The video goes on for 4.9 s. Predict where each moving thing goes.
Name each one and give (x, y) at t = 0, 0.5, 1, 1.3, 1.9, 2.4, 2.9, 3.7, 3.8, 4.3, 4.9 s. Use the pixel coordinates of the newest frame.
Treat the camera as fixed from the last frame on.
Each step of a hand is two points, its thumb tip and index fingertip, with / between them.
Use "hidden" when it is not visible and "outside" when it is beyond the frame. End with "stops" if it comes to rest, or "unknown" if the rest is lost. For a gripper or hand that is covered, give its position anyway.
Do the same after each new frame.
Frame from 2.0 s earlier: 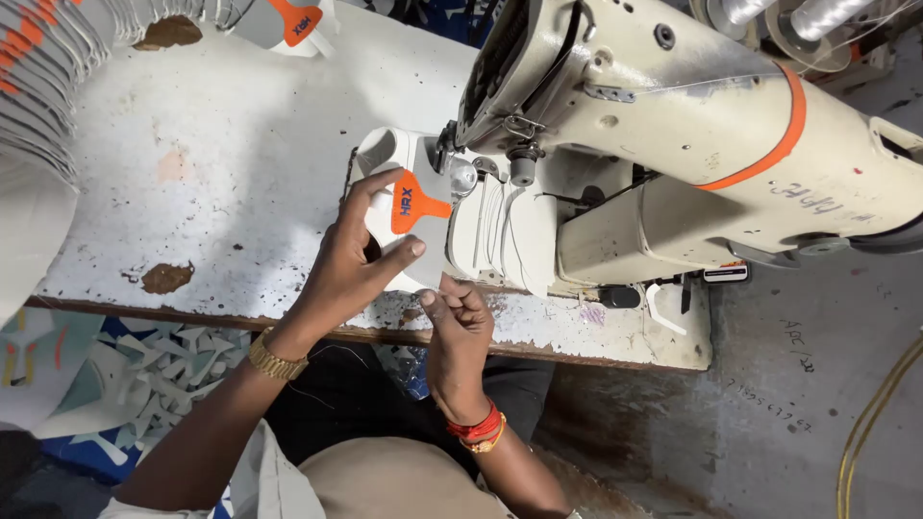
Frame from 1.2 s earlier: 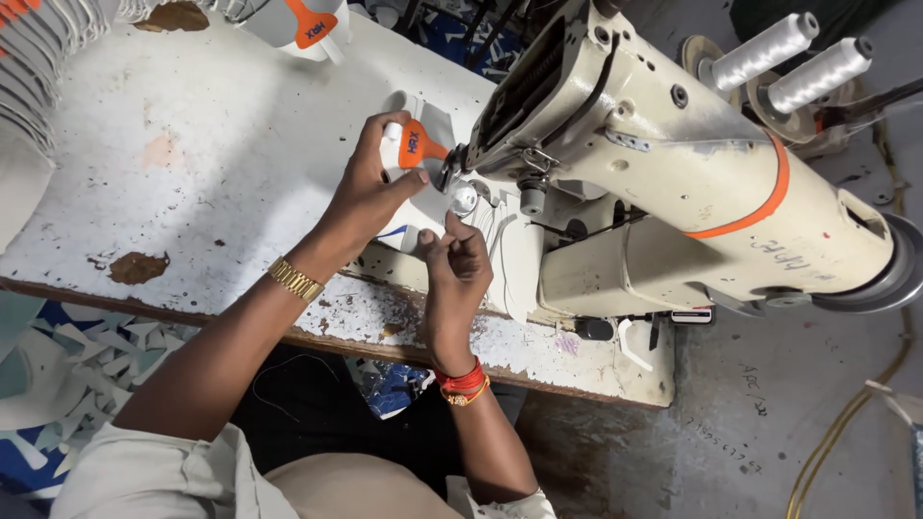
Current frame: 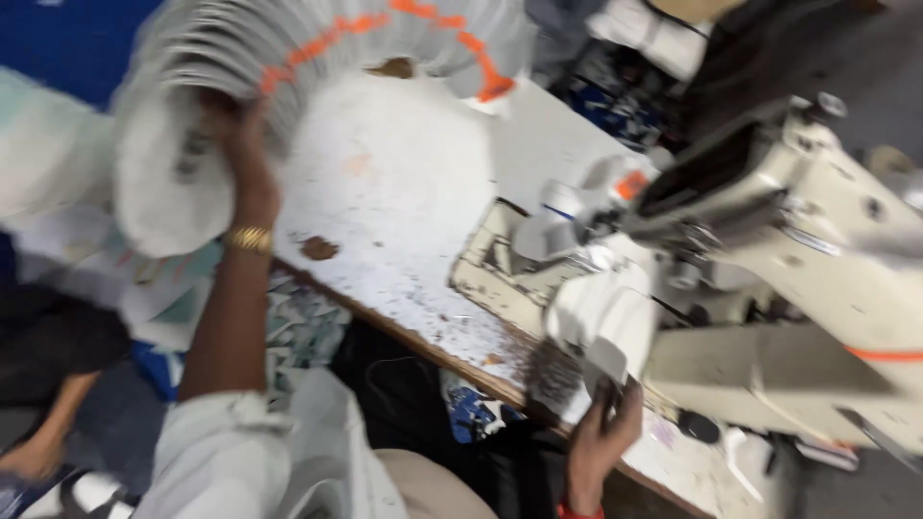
grey shoe upper with orange heel tab: (173, 166) (254, 215) (451, 269) (446, 288) (486, 295) (499, 304) (558, 300) (560, 261) (560, 255) stops
white curved heel stiffener: (620, 343) (500, 353) (473, 334) (468, 357) (523, 273) hidden hidden hidden hidden hidden hidden
left hand: (262, 99)/(200, 70) (325, 160)/(315, 158) (412, 319)/(384, 273) (416, 272)/(438, 264) (469, 284)/(480, 262) (491, 279)/(506, 260) (577, 273)/(580, 249) (588, 233)/(599, 217) (588, 232)/(597, 222) (589, 220)/(603, 197) (554, 255)/(539, 209)
right hand: (606, 385)/(618, 378) (518, 369)/(514, 355) (480, 338)/(474, 335) (482, 365)/(480, 363) (520, 321)/(530, 281) (494, 339)/(530, 286) (554, 339)/(586, 293) (557, 292)/(595, 268) (559, 290)/(593, 268) (704, 237)/(722, 230) (561, 309)/(565, 298)

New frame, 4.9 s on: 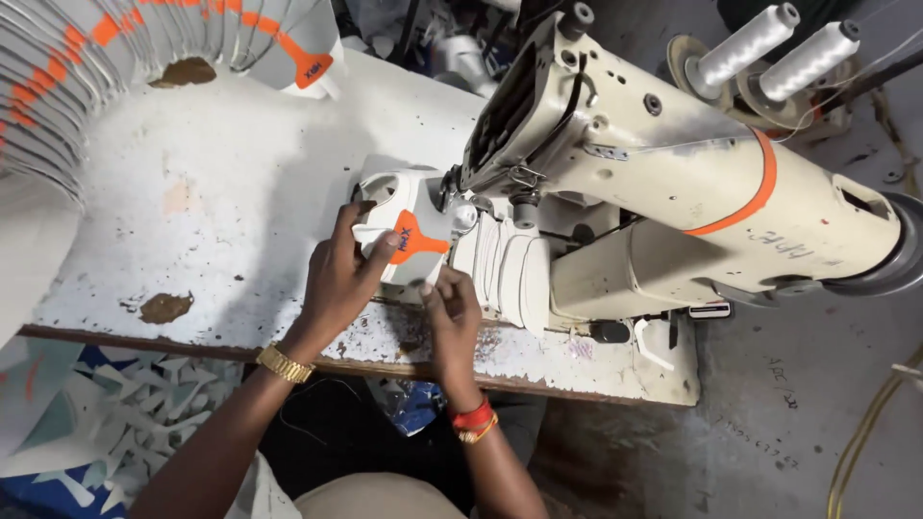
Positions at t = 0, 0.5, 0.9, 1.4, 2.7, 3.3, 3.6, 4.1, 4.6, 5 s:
grey shoe upper with orange heel tab: (408, 228) (409, 250) (408, 237) (406, 190) (432, 176) stops
grey shoe upper with orange heel tab: (29, 245) (29, 245) (29, 245) (29, 245) hidden (65, 310) (307, 303) (334, 300) (363, 301) (368, 305)
white curved heel stiffener: hidden hidden hidden hidden (521, 271) (397, 340) (305, 397) (384, 358) (386, 266) hidden
left hand: (402, 237)/(375, 196) (421, 281)/(420, 228) (414, 268)/(417, 216) (417, 193)/(416, 153) (33, 206)/(38, 203) (184, 223)/(157, 218) (280, 368)/(296, 357) (313, 298)/(323, 271) (343, 298)/(345, 264) (354, 301)/(354, 265)
right hand: (440, 282)/(441, 270) (415, 333)/(425, 314) (409, 319)/(425, 299) (428, 252)/(433, 236) (511, 284)/(554, 267) (414, 352)/(405, 349) (332, 388)/(332, 378) (388, 364)/(394, 367) (399, 308)/(401, 264) (365, 336)/(390, 267)

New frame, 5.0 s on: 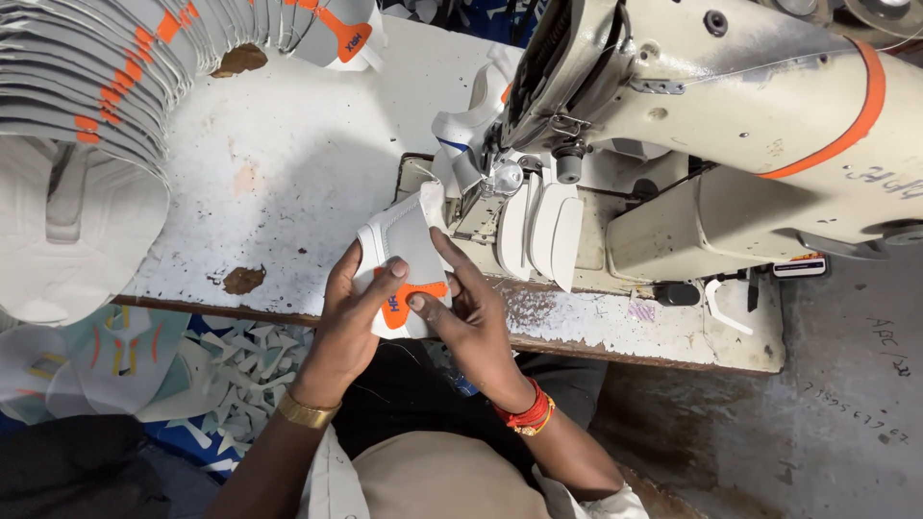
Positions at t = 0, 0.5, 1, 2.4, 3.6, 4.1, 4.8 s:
grey shoe upper with orange heel tab: (404, 271) (457, 246) (463, 218) (464, 173) (456, 220) (442, 183) (495, 126)
grey shoe upper with orange heel tab: (72, 223) (72, 223) (72, 223) (72, 223) (72, 223) (72, 223) (57, 237)
left hand: (399, 268)/(400, 231) (467, 218)/(458, 194) (488, 186)/(487, 174) (479, 139)/(494, 113) (467, 254)/(452, 186) (451, 196)/(429, 135) (508, 130)/(499, 21)
right hand: (412, 304)/(437, 232) (476, 292)/(497, 233) (472, 257)/(505, 206) (633, 100)/(631, 88) (462, 314)/(476, 288) (458, 253)/(473, 228) (560, 260)/(562, 242)

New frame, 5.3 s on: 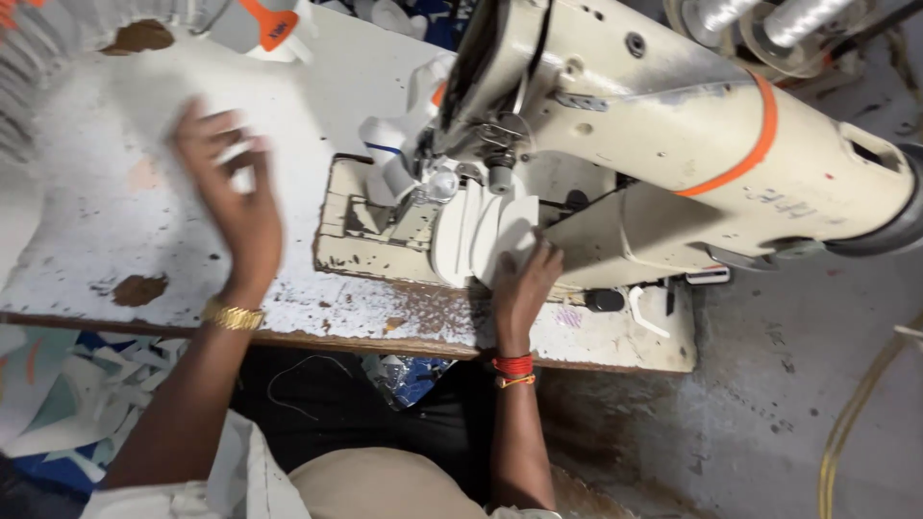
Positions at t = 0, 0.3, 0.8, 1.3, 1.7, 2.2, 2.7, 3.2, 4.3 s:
grey shoe upper with orange heel tab: outside outside outside (285, 268) (266, 303) (314, 292) (336, 298) (409, 260) (389, 206)
white curved heel stiffener: (516, 238) (497, 272) (390, 311) (314, 328) (374, 323) (344, 250) hidden hidden hidden
left hand: (267, 142)/(207, 107) outside outside (204, 339)/(159, 312) (244, 300)/(259, 268) (294, 288)/(314, 261) (307, 265)/(341, 240) (420, 225)/(415, 199) (404, 173)/(411, 148)
right hand: (503, 259)/(535, 233) (496, 282)/(499, 271) (404, 324)/(401, 318) (327, 332)/(329, 335) (390, 330)/(385, 324) (364, 310)/(351, 263) (354, 339)/(369, 269) (443, 292)/(449, 239) (485, 169)/(485, 160)

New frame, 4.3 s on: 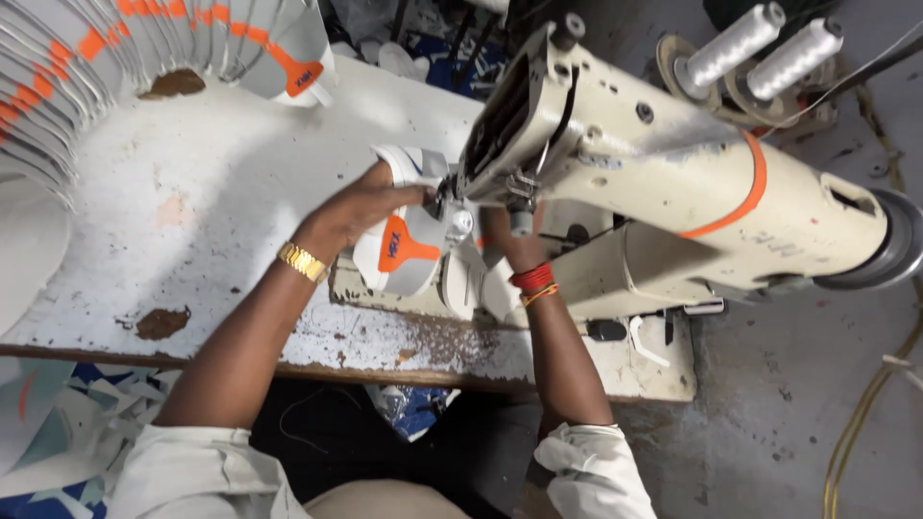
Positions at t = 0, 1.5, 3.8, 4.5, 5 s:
grey shoe upper with orange heel tab: (404, 228) (391, 239) (413, 171) stops
grey shoe upper with orange heel tab: (29, 245) (29, 245) hidden outside (278, 293)
white curved heel stiffener: hidden (497, 272) (513, 253) (372, 340) (336, 334)
left hand: (425, 196)/(430, 175) (396, 265)/(391, 203) unknown
right hand: (494, 198)/(494, 190) (393, 324)/(402, 300) (511, 267)/(535, 248) (402, 346)/(394, 347) (351, 343)/(342, 339)

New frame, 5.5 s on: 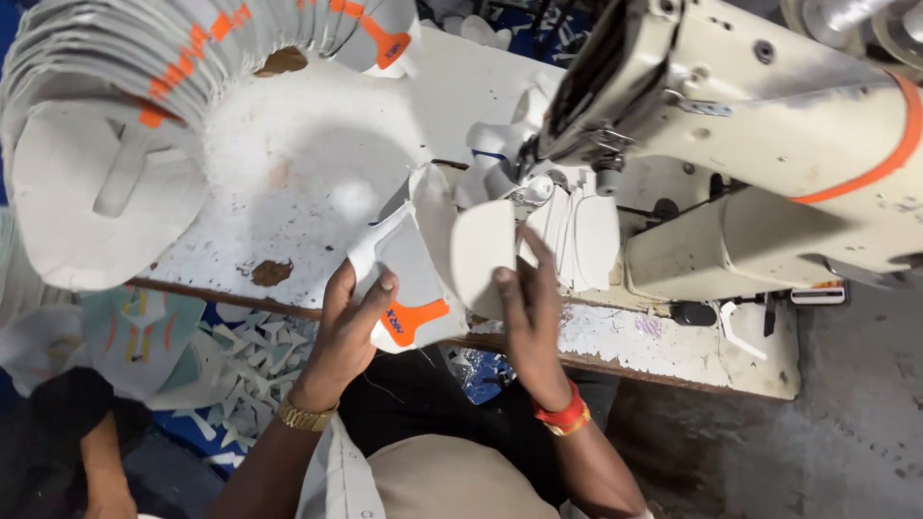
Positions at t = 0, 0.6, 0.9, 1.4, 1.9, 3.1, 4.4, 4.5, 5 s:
grey shoe upper with orange heel tab: (408, 274) (431, 272) (430, 279) (501, 252) (484, 222) (488, 193) (481, 168) (486, 160) (518, 118)
white curved heel stiffener: (483, 257) (471, 225) hidden hidden hidden hidden hidden hidden hidden
left hand: (389, 278)/(397, 243) (422, 268)/(428, 234) (415, 243)/(437, 225) (518, 216)/(521, 202) (512, 190)/(496, 176) (491, 192)/(474, 179) (498, 177)/(493, 125) (498, 165)/(493, 117) (531, 121)/(524, 30)
right hand: (503, 273)/(520, 230) (441, 318)/(461, 247) (442, 320)/(463, 254) (528, 282)/(542, 229) (496, 259)/(531, 217) (603, 203)/(596, 193) (495, 233)/(507, 214) (498, 226)/(508, 211) (583, 238)/(591, 224)

